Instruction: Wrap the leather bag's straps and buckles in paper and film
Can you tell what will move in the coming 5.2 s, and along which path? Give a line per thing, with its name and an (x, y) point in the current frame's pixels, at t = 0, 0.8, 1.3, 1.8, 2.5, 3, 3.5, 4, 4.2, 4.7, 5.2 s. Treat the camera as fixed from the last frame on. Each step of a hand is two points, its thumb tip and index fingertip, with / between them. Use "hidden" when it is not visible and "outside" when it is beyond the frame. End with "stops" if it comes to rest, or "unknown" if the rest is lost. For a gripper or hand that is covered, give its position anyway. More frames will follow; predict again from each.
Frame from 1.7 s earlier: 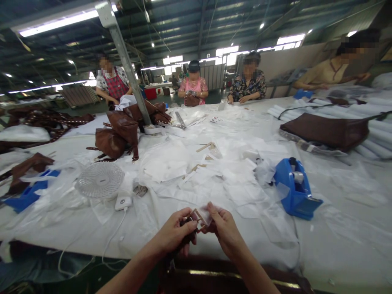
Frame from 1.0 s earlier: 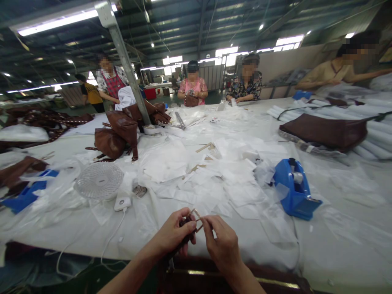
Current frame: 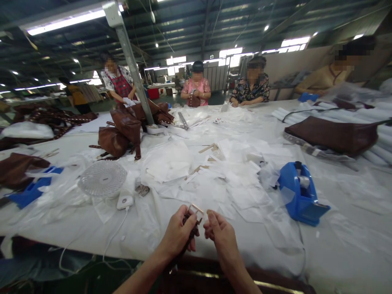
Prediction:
brown leather strap with metal buckle: (190, 223) (183, 235) (180, 226) (185, 224) (186, 223) (184, 223) (184, 223) (192, 222) (193, 225) (192, 226) (179, 230)
translucent white wrapping sleeve: (205, 219) (199, 217) (193, 217) (193, 214) (197, 215) (196, 215) (195, 213) (197, 214) (197, 219) (197, 218) (185, 215)
left hand: (198, 213)/(195, 218) (172, 255)/(175, 244) (179, 224)/(180, 206) (189, 209)/(188, 210) (181, 202)/(186, 215) (189, 222)/(194, 219) (189, 218)/(194, 218) (197, 223)/(201, 221) (195, 228)/(200, 230) (192, 226)/(195, 224) (181, 213)/(184, 219)
right hand: (206, 213)/(202, 218) (200, 213)/(197, 217) (196, 213)/(192, 220) (196, 212)/(193, 224) (199, 213)/(197, 228) (198, 213)/(196, 229) (195, 216)/(194, 232) (201, 213)/(197, 212) (200, 216)/(197, 217) (197, 225)/(192, 227) (194, 221)/(194, 219)

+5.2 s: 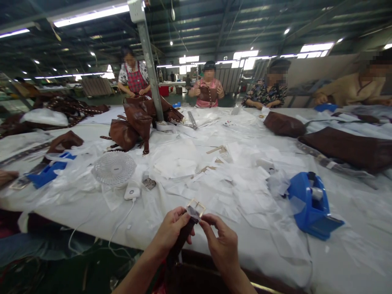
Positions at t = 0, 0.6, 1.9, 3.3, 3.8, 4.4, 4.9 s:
brown leather strap with metal buckle: (188, 226) (187, 217) (182, 215) (184, 214) (187, 219) (190, 223) (183, 223)
translucent white wrapping sleeve: (194, 212) (193, 210) (188, 207) (189, 204) (194, 211) (195, 215) (187, 211)
left hand: (191, 210)/(193, 217) (195, 215)/(194, 218) (189, 211)/(187, 215) (186, 212)/(189, 217) (190, 217)/(192, 222) (191, 219)/(193, 225) (181, 211)/(185, 216)
right hand: (203, 220)/(203, 218) (199, 217)/(196, 219) (196, 215)/(193, 221) (192, 208)/(191, 212) (197, 217)/(194, 220) (197, 215)/(196, 218) (192, 223)/(191, 221)

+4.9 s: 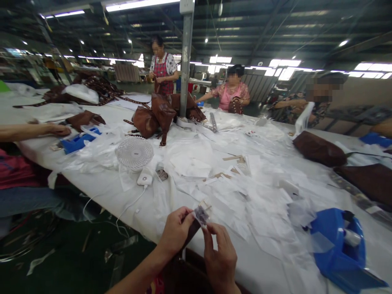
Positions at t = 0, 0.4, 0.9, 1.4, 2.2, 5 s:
brown leather strap with metal buckle: (195, 225) (191, 224) (184, 227) (187, 240) (200, 232) (194, 236)
translucent white wrapping sleeve: (201, 216) (201, 211) (193, 215) (193, 238) (198, 233) (194, 236)
left hand: (195, 213)/(197, 219) (188, 218)/(192, 219) (170, 219)/(174, 216) (171, 225)/(170, 239) (177, 235)/(171, 242) (273, 260)/(261, 267)
right hand: (205, 229)/(204, 227) (204, 222)/(201, 222) (185, 240)/(180, 244) (181, 257)/(174, 257) (194, 232)/(187, 232) unknown

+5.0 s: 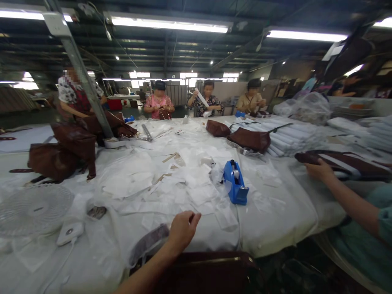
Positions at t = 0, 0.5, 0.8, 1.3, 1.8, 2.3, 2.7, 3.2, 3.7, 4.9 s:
brown studded leather strap: hidden hidden (279, 250) (242, 215) (219, 218) (206, 219) (204, 220) (206, 231) (202, 249) (207, 263)
translucent white wrapping sleeve: hidden (218, 208) (209, 200) (221, 195) (192, 199) (185, 188) (187, 206) (178, 206) (176, 216) (181, 228)
left hand: (199, 213)/(196, 224) (208, 187)/(208, 194) (197, 184)/(200, 187) (212, 178)/(209, 179) (185, 168)/(183, 170) (177, 168)/(178, 173) (194, 205)/(192, 212) (178, 197)/(177, 213) (177, 204)/(179, 221) (182, 215)/(183, 225)

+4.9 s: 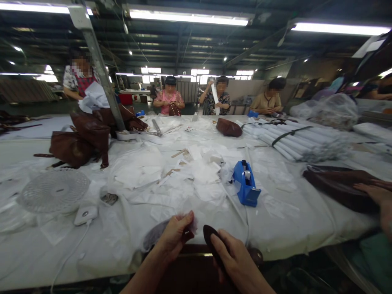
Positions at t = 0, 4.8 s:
left hand: (194, 211)/(193, 220) outside

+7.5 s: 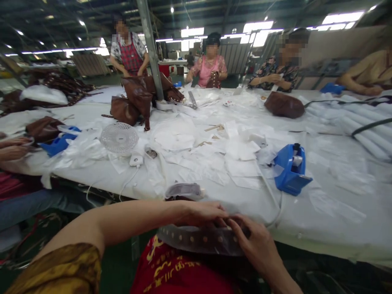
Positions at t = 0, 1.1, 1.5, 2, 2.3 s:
brown studded leather strap: (204, 239) (149, 154) (191, 145) (211, 123) (202, 121)
translucent white wrapping sleeve: (196, 239) (155, 160) (197, 146) (215, 124) (205, 122)
left hand: (236, 221)/(234, 226) (145, 141)/(137, 146) (167, 124)/(166, 129) (179, 146)/(186, 129) (179, 130)/(181, 128)

